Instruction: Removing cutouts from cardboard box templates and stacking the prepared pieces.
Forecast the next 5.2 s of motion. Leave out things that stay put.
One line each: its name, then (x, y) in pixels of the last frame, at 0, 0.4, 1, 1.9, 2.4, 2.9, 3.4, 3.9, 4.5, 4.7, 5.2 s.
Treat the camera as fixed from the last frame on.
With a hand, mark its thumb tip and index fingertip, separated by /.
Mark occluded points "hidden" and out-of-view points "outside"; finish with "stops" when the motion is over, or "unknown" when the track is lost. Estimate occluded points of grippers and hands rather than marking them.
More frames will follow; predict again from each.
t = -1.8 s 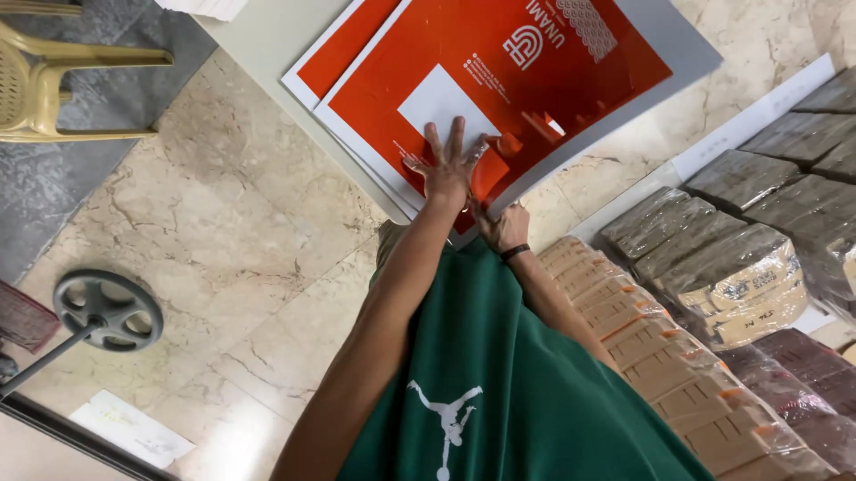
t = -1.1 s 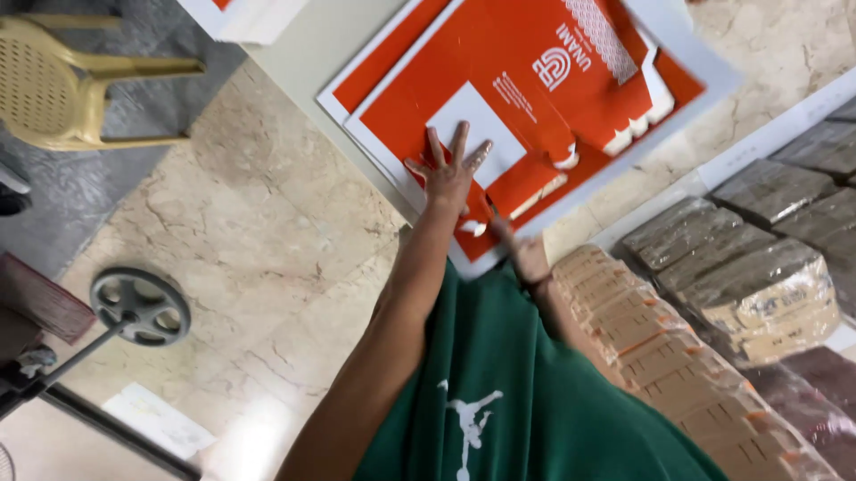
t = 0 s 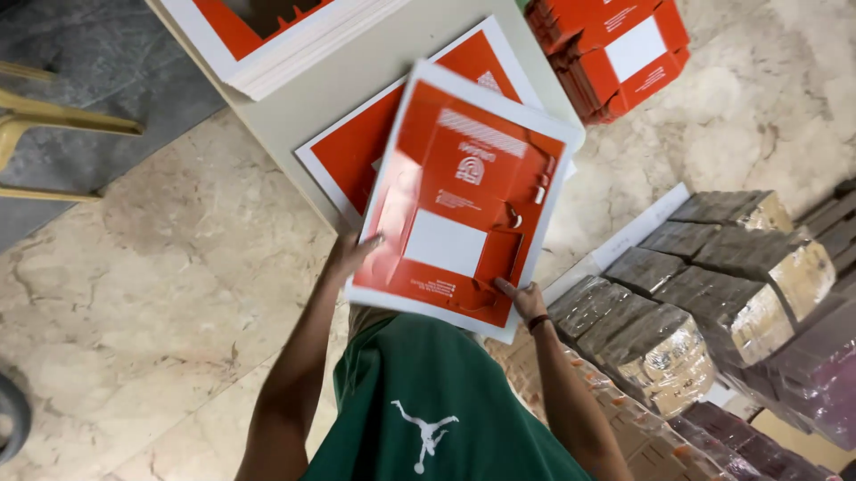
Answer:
orange die-cut cardboard sheets with white border: (461, 200) (418, 203) (423, 219) (444, 227) (411, 221) (419, 194) (433, 180) (430, 179) (446, 176) stops
left hand: (388, 240)/(378, 255) (441, 317)/(421, 306) (452, 295)/(440, 308) (432, 281)/(421, 282) (381, 268)/(352, 272) (460, 264)/(456, 254) (522, 199)/(509, 166) (530, 189)/(518, 137) (541, 184)/(510, 138) (511, 189)/(510, 143) (512, 201)/(526, 154)
right hand: (481, 275)/(504, 282) (524, 198)/(537, 182) (483, 274)/(485, 269) (509, 293)/(514, 290) (472, 320)/(473, 303) (525, 189)/(515, 187) (525, 159)/(531, 160) (531, 163)/(539, 177) (557, 190)/(556, 211) (561, 194)/(539, 199) (527, 219)/(532, 229)

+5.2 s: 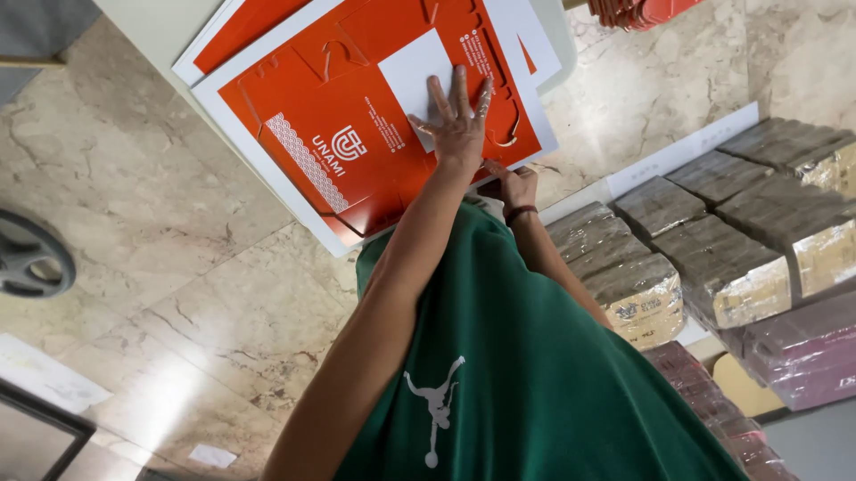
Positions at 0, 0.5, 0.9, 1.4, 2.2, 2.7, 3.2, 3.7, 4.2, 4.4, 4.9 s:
left hand: (465, 141)/(489, 80) (447, 151)/(440, 75) (433, 151)/(427, 81) (417, 170)/(405, 99) (414, 162)/(409, 98) (370, 158)/(328, 121) (328, 182)/(284, 187) (322, 179)/(280, 177) (315, 198)/(278, 190) (307, 197)/(271, 184) (284, 205)/(236, 200)
right hand: (484, 164)/(490, 175) (497, 136)/(494, 148) (498, 141)/(495, 159) (434, 171)/(443, 187) (448, 181)/(448, 183) (489, 169)/(497, 184) (497, 45)/(532, 2) (495, 46)/(526, 15) (497, 47)/(518, 18) (494, 50)/(518, 16) (512, 37)/outside

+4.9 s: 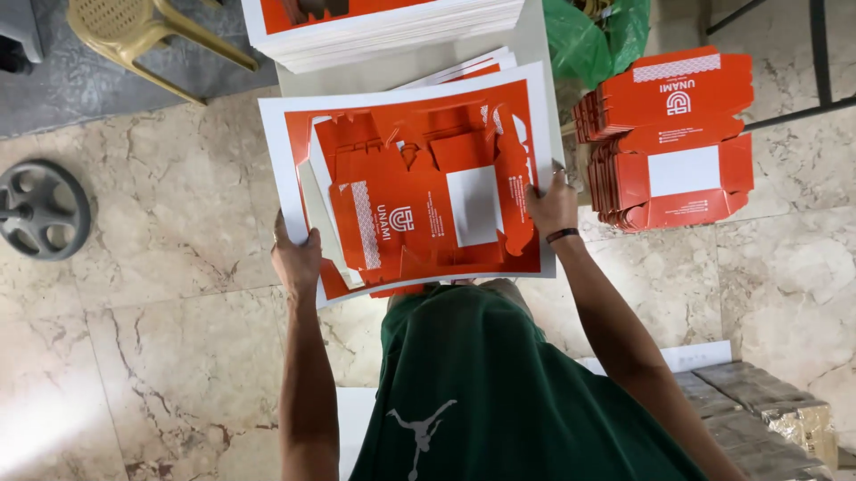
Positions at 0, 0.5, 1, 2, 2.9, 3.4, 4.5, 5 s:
orange die-cut cardboard sheets with white border: (412, 187) (403, 148) outside outside outside stops
orange flat box cutouts: (428, 214) (428, 214) (428, 214) (428, 214) (427, 203) (425, 219) (598, 181) (698, 129)
left hand: (313, 228)/(280, 209) (299, 190)/(263, 170) outside (300, 47)/(302, 31) (375, 227)/(335, 208) (341, 230)/(322, 218) (517, 119)/(529, 103) (669, 41)/(687, 17)
right hand: (526, 185)/(548, 167) (526, 147)/(553, 121) outside (463, 16)/outside (488, 186)/(504, 152) (506, 199)/(518, 191) (656, 252)/(660, 253) (693, 231)/(691, 238)

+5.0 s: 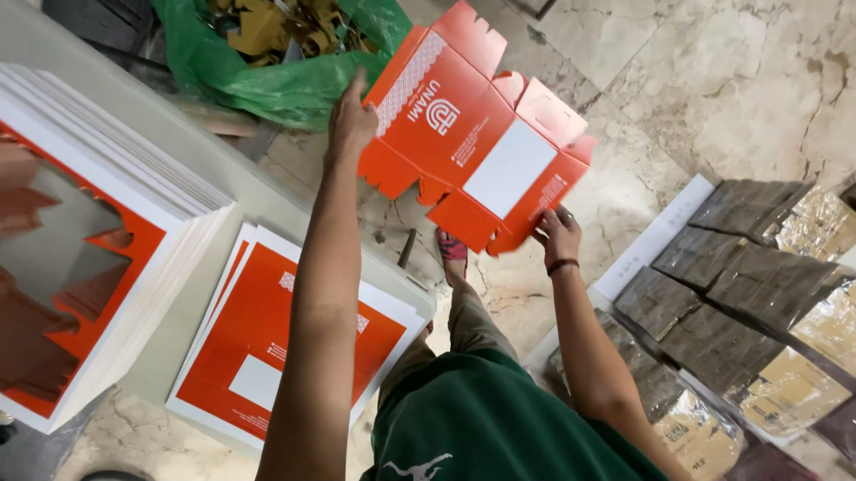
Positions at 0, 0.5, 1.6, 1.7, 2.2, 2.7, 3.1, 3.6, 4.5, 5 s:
orange flat box cutouts: (471, 140) (462, 126) (428, 172) stops
orange die-cut cardboard sheets with white border: (284, 347) (284, 347) (286, 337) (295, 338) (292, 327) (331, 355) (326, 361) (323, 364) (310, 354) (298, 362)
left hand: (371, 109)/(366, 74) (448, 211)/(417, 216) (292, 419)/(261, 428) (286, 440)/(260, 456) (302, 441)/(271, 444) (296, 465)/(282, 457) (221, 400)/(186, 397) (210, 397)/(200, 388) (215, 372)/(207, 355) (377, 352)/(342, 314)
right hand: (550, 212)/(554, 216) (537, 109)/(560, 92) (403, 309)/(408, 299) (382, 330)/(391, 314) (379, 282)/(382, 264) (434, 321)/(442, 311) (437, 327)/(451, 326) (408, 369)/(422, 353) (396, 363)/(410, 345) (408, 353)/(421, 346)

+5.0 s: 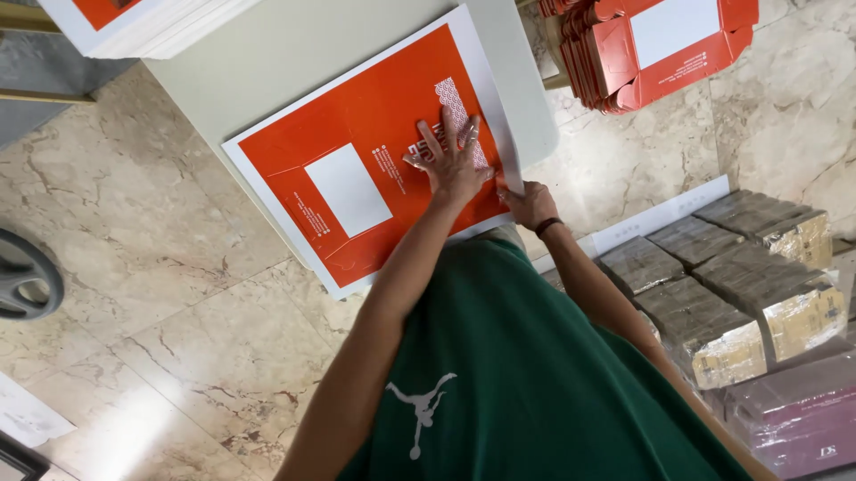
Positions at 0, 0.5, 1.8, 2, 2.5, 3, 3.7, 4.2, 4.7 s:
orange die-cut cardboard sheets with white border: (377, 160) (378, 162) (396, 169) (395, 162) (392, 157) (391, 146) (409, 157) (412, 147) (416, 150)
left hand: (487, 175)/(474, 119) (481, 169)/(478, 119) (441, 156)/(460, 111) (432, 144)/(445, 92) (441, 161)/(448, 87) (409, 179)/(449, 142) (432, 217)/(485, 176) (452, 202)/(479, 151) (440, 191)/(478, 154)
right hand: (501, 195)/(508, 196) (502, 207)/(515, 215) (453, 47)/(470, 63) (449, 9)/(441, 23) (450, 26)/(450, 27) (580, 199)/(556, 200) (461, 204)/(475, 236) (472, 200)/(464, 215) (467, 205)/(475, 234)

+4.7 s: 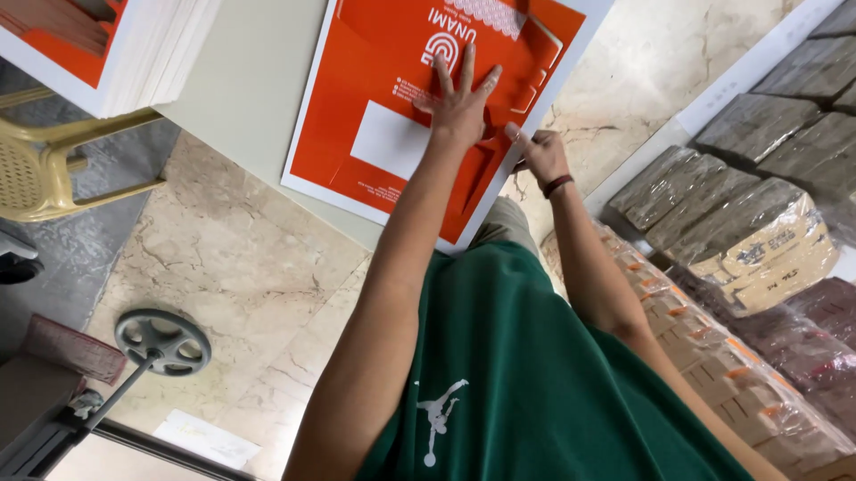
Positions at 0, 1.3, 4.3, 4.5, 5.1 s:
orange die-cut cardboard sheets with white border: (428, 94) (427, 103) hidden hidden (424, 138)
left hand: (471, 128)/(497, 68) (447, 215)/(429, 150) unknown
right hand: (505, 129)/(526, 157) (456, 205)/(480, 224) (553, 374)/(535, 374) (557, 351)/(543, 357) (519, 188)/(522, 189)

